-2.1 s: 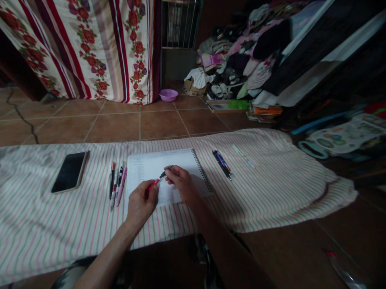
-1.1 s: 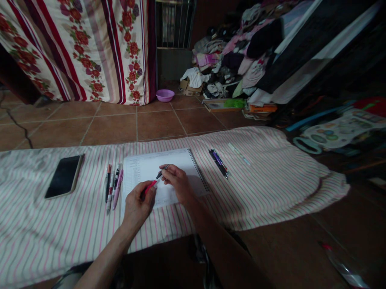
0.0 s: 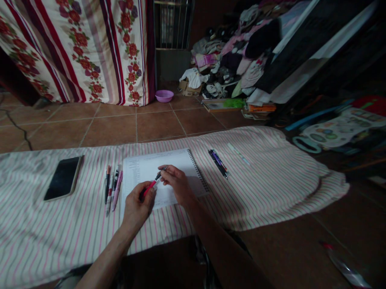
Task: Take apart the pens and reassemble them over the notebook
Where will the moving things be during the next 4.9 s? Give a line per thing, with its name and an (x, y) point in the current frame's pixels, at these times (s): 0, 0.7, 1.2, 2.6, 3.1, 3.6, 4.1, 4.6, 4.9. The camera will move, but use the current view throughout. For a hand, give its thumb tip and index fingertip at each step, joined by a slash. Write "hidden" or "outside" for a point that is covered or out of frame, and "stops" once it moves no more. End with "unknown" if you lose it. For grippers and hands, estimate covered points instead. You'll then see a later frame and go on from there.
right hand: (161, 172)/(159, 170) (159, 172)/(157, 170) (158, 174)/(156, 172) (155, 174)/(153, 174) (158, 172)/(155, 174) (157, 172)/(155, 174) (159, 172)/(156, 171) (158, 172)/(158, 175) (158, 174)/(159, 178)

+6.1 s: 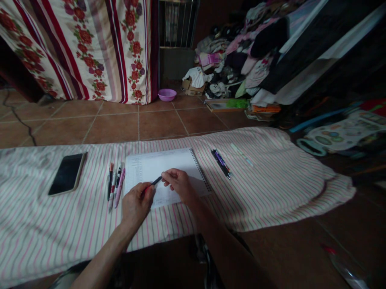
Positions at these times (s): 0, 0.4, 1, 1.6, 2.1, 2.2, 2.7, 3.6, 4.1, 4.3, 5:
small metallic pen tip: hidden hidden (163, 175) (165, 175) (166, 174) (166, 174) (171, 173) (182, 169) stops
right hand: (162, 173)/(163, 177) (164, 173)/(163, 176) (165, 172)/(162, 173) (167, 169)/(163, 171) (167, 169)/(165, 171) (167, 169)/(165, 171) (173, 167)/(170, 168) (186, 167)/(183, 170) stops

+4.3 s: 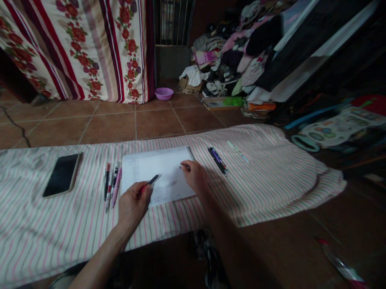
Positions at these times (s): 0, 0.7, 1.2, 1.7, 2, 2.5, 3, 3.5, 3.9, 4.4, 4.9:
right hand: (184, 167)/(181, 165) (184, 167)/(180, 165) (184, 166)/(181, 165) (171, 167)/(168, 168) (163, 171)/(160, 172) (160, 173)/(158, 173) (158, 172)/(157, 177) (155, 177)/(156, 179) (154, 177)/(155, 181) (154, 177)/(152, 176) (153, 177)/(152, 178)

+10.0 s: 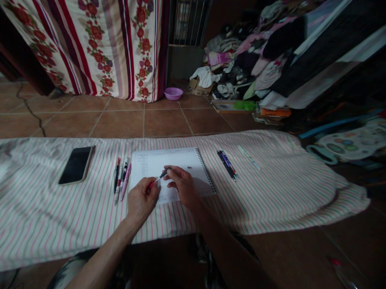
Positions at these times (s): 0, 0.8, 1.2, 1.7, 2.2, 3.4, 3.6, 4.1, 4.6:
black pen grip section: (163, 173) (164, 173) (165, 172) (166, 172) (169, 168) (189, 160) stops
right hand: (167, 170)/(164, 168) (168, 170)/(166, 167) (168, 169)/(166, 167) (170, 168)/(168, 166) (173, 166)/(171, 163) (195, 159)/(195, 157) (194, 160)/(192, 159) (194, 161)/(192, 161) (193, 163)/(193, 161)

